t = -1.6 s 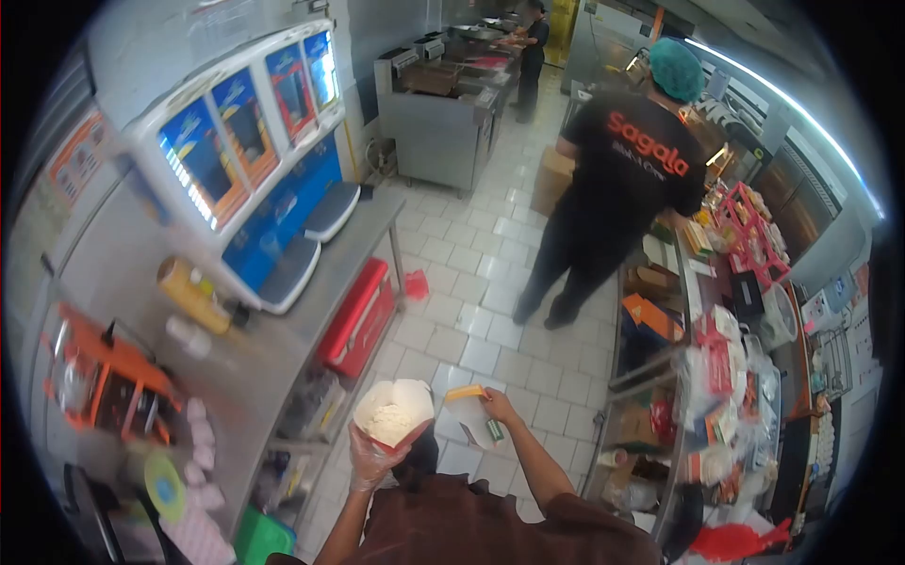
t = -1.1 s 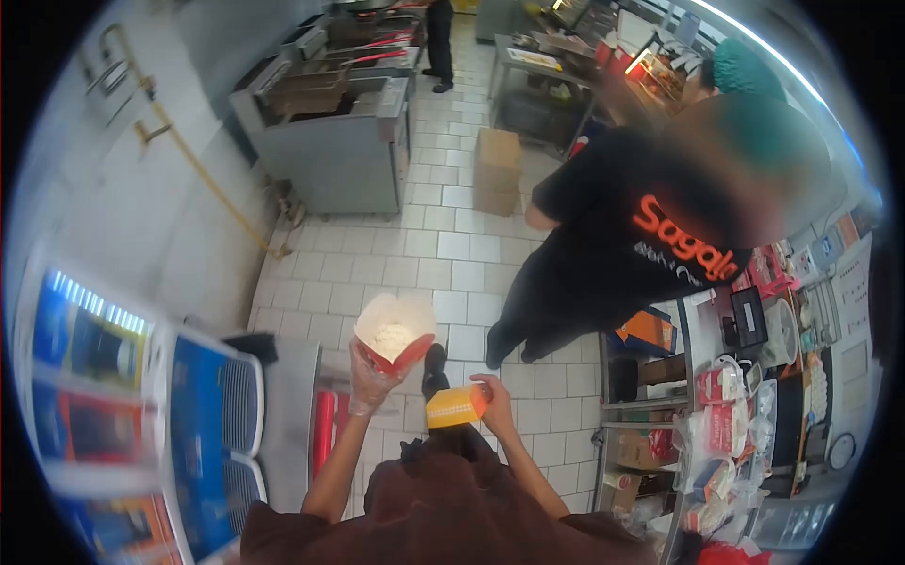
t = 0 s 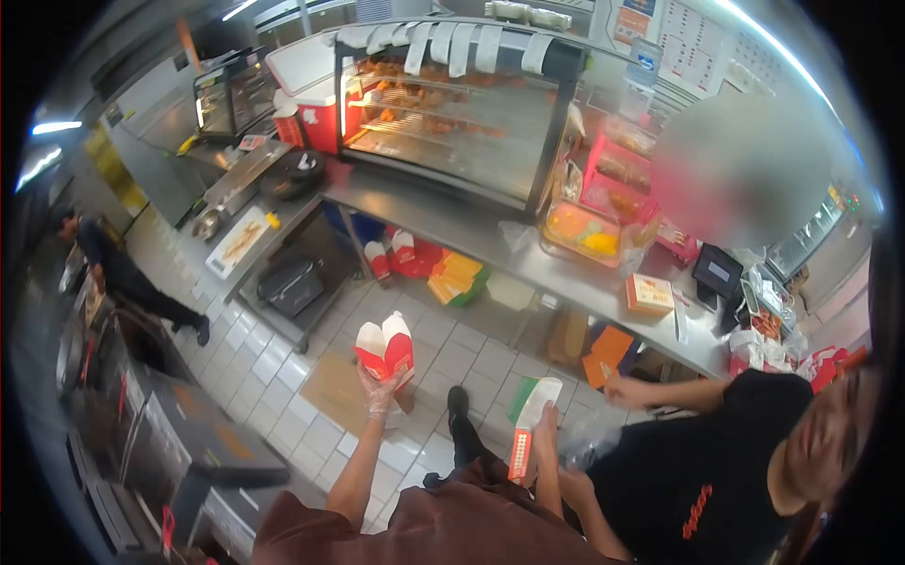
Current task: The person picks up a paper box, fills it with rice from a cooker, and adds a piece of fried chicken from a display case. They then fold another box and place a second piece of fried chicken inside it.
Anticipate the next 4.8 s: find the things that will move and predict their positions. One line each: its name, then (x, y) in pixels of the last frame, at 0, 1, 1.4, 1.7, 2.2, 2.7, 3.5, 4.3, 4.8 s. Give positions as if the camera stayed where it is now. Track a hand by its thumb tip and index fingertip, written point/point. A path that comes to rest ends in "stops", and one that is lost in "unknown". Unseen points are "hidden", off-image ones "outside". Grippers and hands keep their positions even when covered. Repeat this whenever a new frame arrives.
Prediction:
red paper rice box: (385, 349) (418, 192) stops
yellow, green and white paper box: (530, 421) (461, 226) (470, 227) (461, 219) (456, 215) (456, 220) (459, 224) (458, 236) (464, 234)
fried chicken piece: hidden hidden hidden hidden hidden hidden (404, 104) (421, 182) hidden
left hand: (404, 372)/(370, 355) (392, 205)/(386, 194) (372, 132)/(367, 137) (378, 123)/(378, 126) (404, 107)/(403, 101) (396, 97)/(394, 97) (400, 106)/(400, 100) (428, 182)/(432, 180) (424, 178)/(426, 177)
right hand: (557, 477)/(560, 468) (478, 213)/(473, 230) (477, 209)/(474, 228) (468, 202)/(466, 221) (462, 198)/(462, 214) (467, 206)/(464, 222) (470, 211)/(463, 224) (469, 223)/(468, 238) (475, 224)/(472, 238)

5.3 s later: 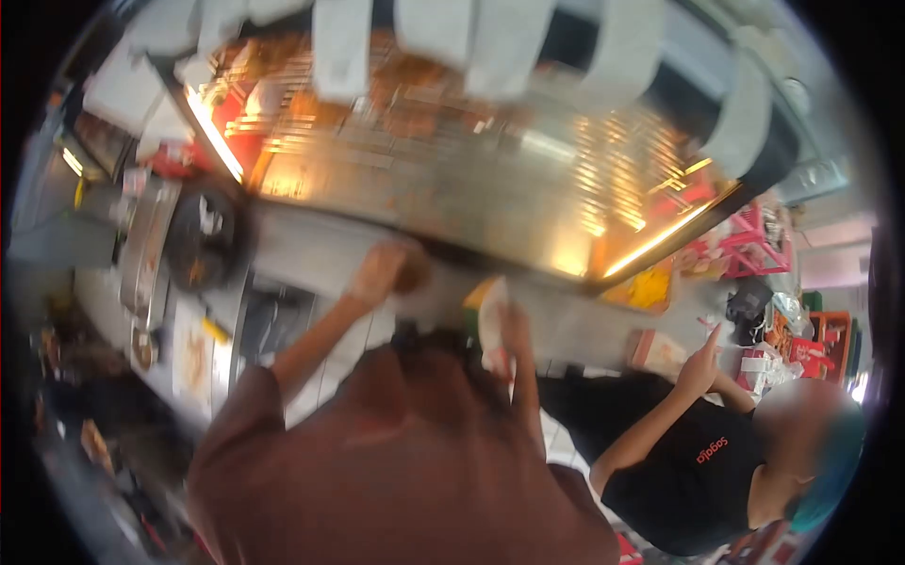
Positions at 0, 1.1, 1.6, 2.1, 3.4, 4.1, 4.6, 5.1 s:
red paper rice box: (406, 267) (406, 267) (393, 268) (396, 263) (185, 407) (152, 405) (102, 292) (104, 202)
yellow, green and white paper box: (491, 322) (454, 310) (424, 330) (403, 314) (205, 408) (176, 417) (112, 307) (106, 214)
fried chicken piece: hidden (400, 257) (390, 268) (397, 266) (187, 411) (152, 409) (118, 328) (102, 254)
left hand: (396, 269)/(404, 253) (408, 290)/(407, 285) (352, 257)/(341, 254) (373, 280)/(366, 284) (182, 441)/(192, 431) (155, 443)/(160, 442) (106, 353)/(110, 352) (92, 290)/(96, 288)
right hand: (500, 303)/(501, 307) (466, 289)/(464, 297) (417, 276)/(426, 288) (411, 278)/(418, 274) (186, 416)/(194, 412) (153, 408)/(160, 407) (97, 298)/(107, 299) (95, 206)/(105, 209)

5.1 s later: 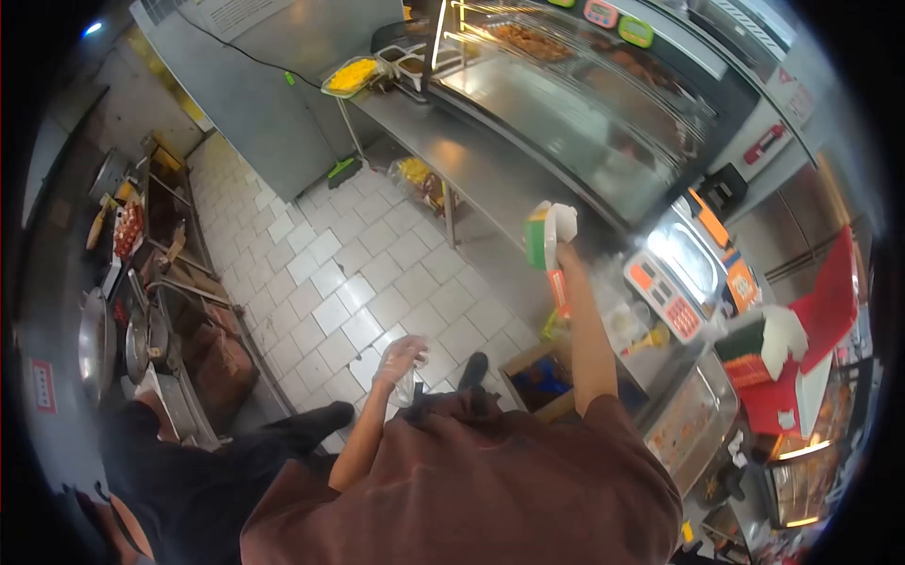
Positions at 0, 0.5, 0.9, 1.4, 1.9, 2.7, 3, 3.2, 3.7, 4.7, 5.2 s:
red paper rice box: (560, 225) (521, 171) stops
yellow, green and white paper box: (543, 244) (581, 257) (695, 260) stops
fried chicken piece: (526, 325) (520, 173) (520, 173) (520, 173) (520, 173) (520, 173) (520, 173) (520, 173) (520, 173) (520, 173) hidden
sliding glass display door: (622, 141) (622, 141) (622, 141) (647, 154) (646, 111) (656, 83) (656, 83) (656, 83) (656, 83) (656, 83) hidden
left hand: (421, 346)/(425, 344) (446, 233)/(447, 239) (473, 215)/(469, 225) (649, 193)/(642, 147) (640, 168)/(643, 125) (654, 134)/(651, 126) (647, 120)/(640, 118) (632, 114)/(623, 110) (618, 108)/(627, 108) (513, 154)/(519, 166) (557, 389)/(547, 397)
right hand: (554, 218)/(544, 231) (610, 227)/(600, 249) (718, 256)/(717, 269) (719, 268)/(717, 272) (686, 339)/(690, 345) (686, 338)/(690, 344) (686, 339)/(688, 346) (687, 337)/(689, 345) (687, 337)/(691, 344) (567, 303)/(568, 304) (534, 532)/(533, 527)

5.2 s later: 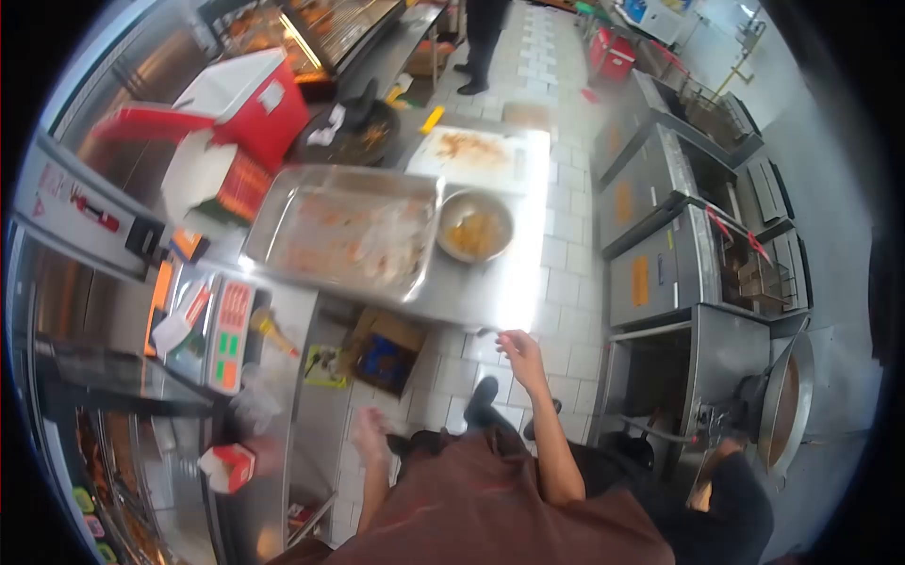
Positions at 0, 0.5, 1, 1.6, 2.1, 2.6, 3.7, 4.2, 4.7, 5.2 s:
white and red folding meal box: hidden hidden hidden hidden hidden hidden hidden (396, 84) (408, 92) (459, 53)
left hand: (357, 413)/(370, 412) (551, 290)/(556, 292) (579, 168)/(582, 173) (508, 143)/(503, 148) (462, 86)/(474, 101) (406, 101)/(419, 106) (428, 90)/(427, 96) (417, 80)/(415, 82) (408, 90)/(406, 89) (448, 55)/(446, 57)
right hand: (502, 338)/(499, 337) (547, 251)/(546, 254) (627, 264)/(626, 264) (599, 142)/(597, 145) (501, 73)/(501, 75) (430, 60)/(426, 60) (444, 103)/(443, 107) (410, 88)/(408, 92) (415, 94)/(413, 94) (473, 55)/(473, 58)

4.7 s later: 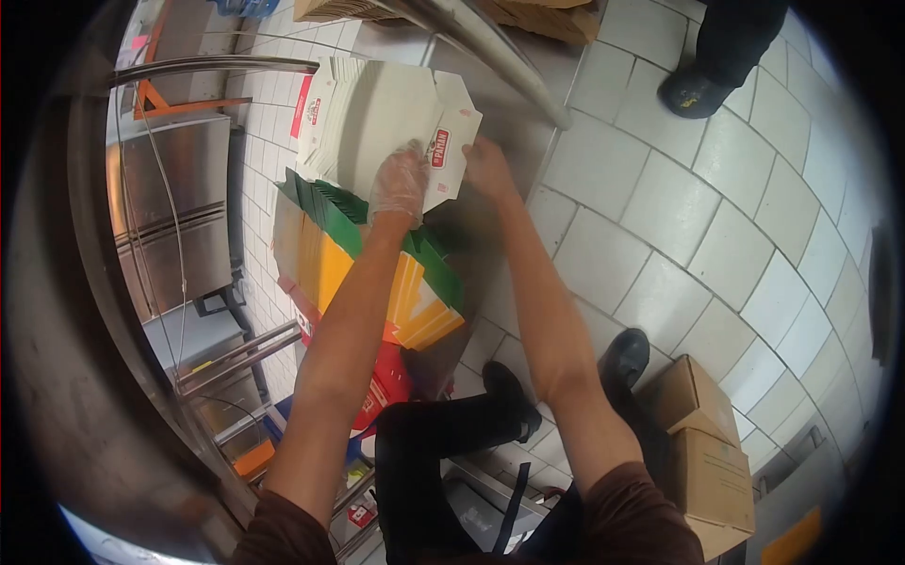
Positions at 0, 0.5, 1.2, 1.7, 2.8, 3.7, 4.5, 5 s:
white and red folding meal box: (441, 138) (565, 550) hidden (90, 477) (101, 453) (99, 495) stops
fried chicken piece: hidden hidden (93, 454) (123, 508) (92, 487) stops
left hand: (425, 162)/(418, 156) outside (89, 473)/(88, 455) (116, 523)/(114, 507) outside (207, 479)/(203, 462) (182, 463)/(180, 452) outside
right hand: (468, 148)/(463, 140) outside/(758, 464) unknown

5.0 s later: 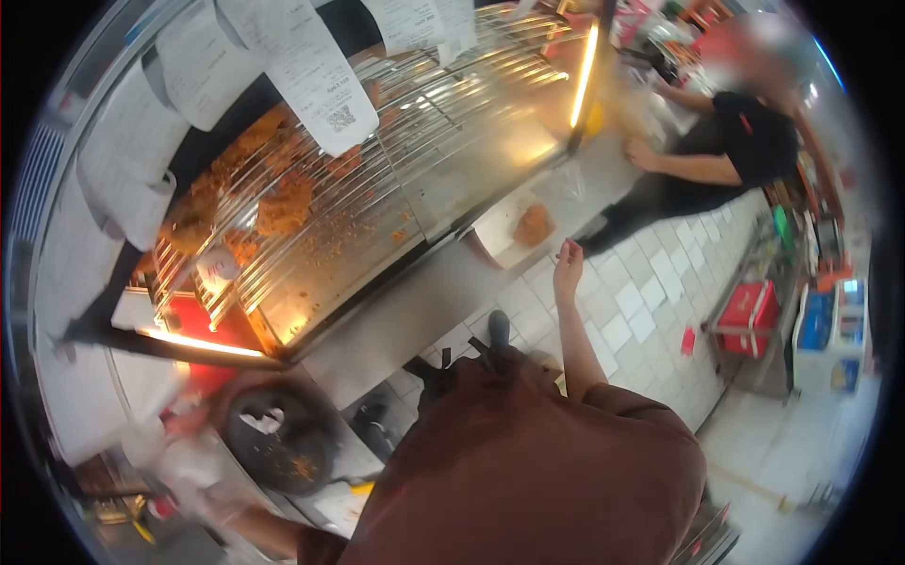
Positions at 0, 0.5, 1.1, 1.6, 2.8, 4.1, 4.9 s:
white and red folding meal box: (516, 229) (511, 219) (485, 210) (499, 217) (514, 225) (549, 205) (620, 160)
wrapped white rice portion: (187, 466) (494, 223) (505, 254) hidden (505, 241) hidden hidden
printed order receipt: outside outside outside outside outside (549, 219) hidden
left hand: (198, 457)/(183, 448) (505, 226)/(494, 218) (545, 250)/(538, 252) (546, 237)/(543, 234) (501, 258)/(490, 256) (537, 242)/(519, 230) (517, 311)/(513, 309)
right hand: (562, 245)/(562, 241) (546, 230)/(534, 218) (501, 212)/(492, 204) (558, 226)/(553, 219) (604, 30)/(599, 15) (562, 225)/(561, 218) (623, 182)/(625, 177)

